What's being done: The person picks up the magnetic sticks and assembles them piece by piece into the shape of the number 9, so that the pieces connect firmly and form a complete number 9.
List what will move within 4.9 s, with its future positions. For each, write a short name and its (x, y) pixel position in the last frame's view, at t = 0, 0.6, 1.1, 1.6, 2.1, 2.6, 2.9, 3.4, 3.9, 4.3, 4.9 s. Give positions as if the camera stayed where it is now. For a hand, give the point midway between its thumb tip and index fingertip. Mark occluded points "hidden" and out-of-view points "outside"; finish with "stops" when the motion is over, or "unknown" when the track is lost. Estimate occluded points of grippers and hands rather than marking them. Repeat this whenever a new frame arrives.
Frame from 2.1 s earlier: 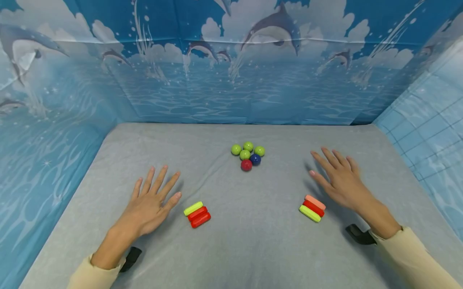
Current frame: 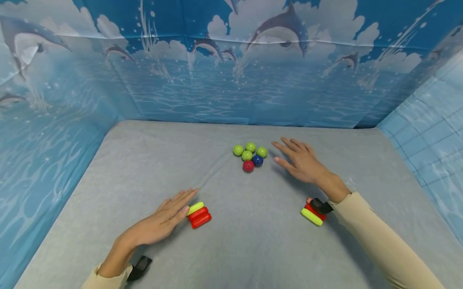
green magnetic ball: (262, 153) (262, 153) (262, 153) (262, 153) (261, 152) (264, 152) (265, 153) (270, 153) (272, 154) (275, 161) (275, 170)

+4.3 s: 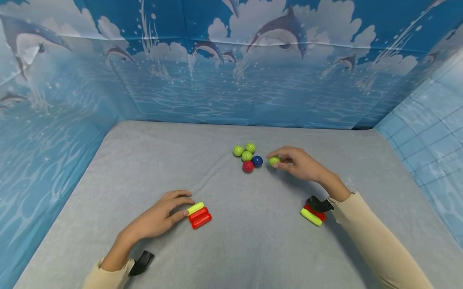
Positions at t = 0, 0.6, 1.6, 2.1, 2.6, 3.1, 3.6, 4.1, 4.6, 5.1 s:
green magnetic ball: (275, 161) (275, 170) (269, 187) (268, 191) stops
yellow-green magnetic stick: (195, 209) (195, 209) (195, 209) (195, 209) (196, 208) (195, 207) (196, 204) (200, 196) (211, 193) (227, 193)
left hand: (199, 208) (198, 208) (198, 209) (198, 209) (198, 210) (200, 208) (201, 206) (207, 198) (218, 196) (233, 195)
right hand: (278, 162) (277, 172) (272, 189) (271, 193) stops

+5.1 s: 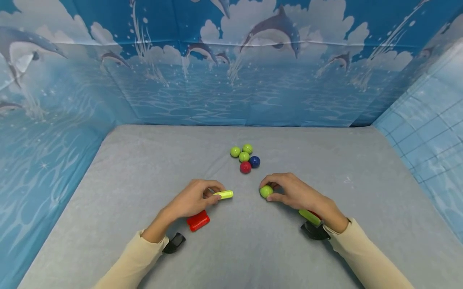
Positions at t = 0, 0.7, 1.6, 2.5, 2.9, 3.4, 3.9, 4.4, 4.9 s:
yellow-green magnetic stick: (224, 195) (239, 194) (247, 193) (252, 192) stops
left hand: (230, 196) (246, 194) (254, 194) (260, 193) (261, 192) (260, 193) (258, 185) (256, 177) (255, 169)

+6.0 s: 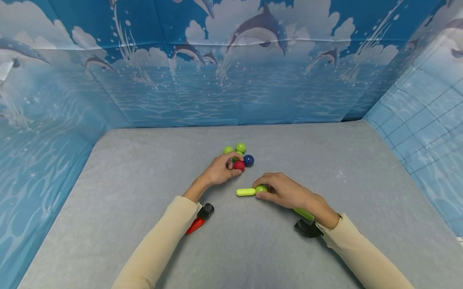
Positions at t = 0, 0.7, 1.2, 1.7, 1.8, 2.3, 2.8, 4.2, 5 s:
red magnetic ball: (239, 166) (239, 167) (238, 167) (236, 171) (236, 172) (230, 179) (228, 187) (230, 193) (230, 193)
left hand: (249, 167) (250, 166) (248, 166) (246, 171) (246, 171) (240, 178) (238, 187) (240, 192) (211, 203)

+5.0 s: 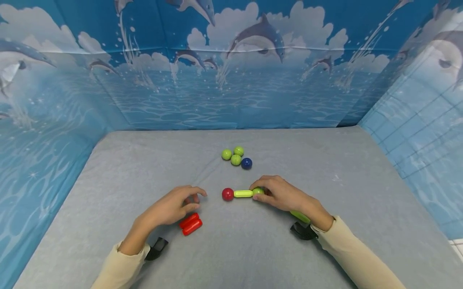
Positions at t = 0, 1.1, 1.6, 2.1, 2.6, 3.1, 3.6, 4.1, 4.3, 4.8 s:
red magnetic stick: (190, 221) (190, 220) (191, 217) (192, 210) (204, 206) (217, 209) (224, 209) stops
left hand: (209, 203) (200, 218) (200, 218) (203, 211) (214, 206) (226, 208) (232, 208) (234, 204) (234, 199) (235, 199)

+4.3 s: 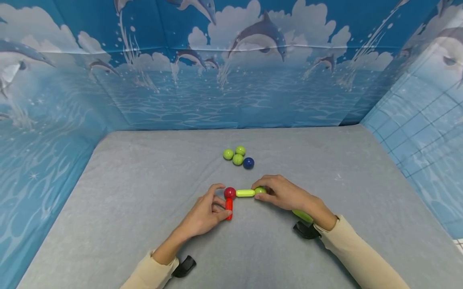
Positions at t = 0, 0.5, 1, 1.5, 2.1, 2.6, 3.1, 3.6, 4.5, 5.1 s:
blue magnetic ball: (248, 163) (248, 163) (248, 163) (248, 163) (248, 163) (248, 163) (249, 163) (249, 163) (252, 172) (247, 190)
right hand: (260, 194) (260, 194) (259, 192) (259, 189) (261, 169) (257, 160) (253, 162) (253, 163) (257, 175) (251, 192)

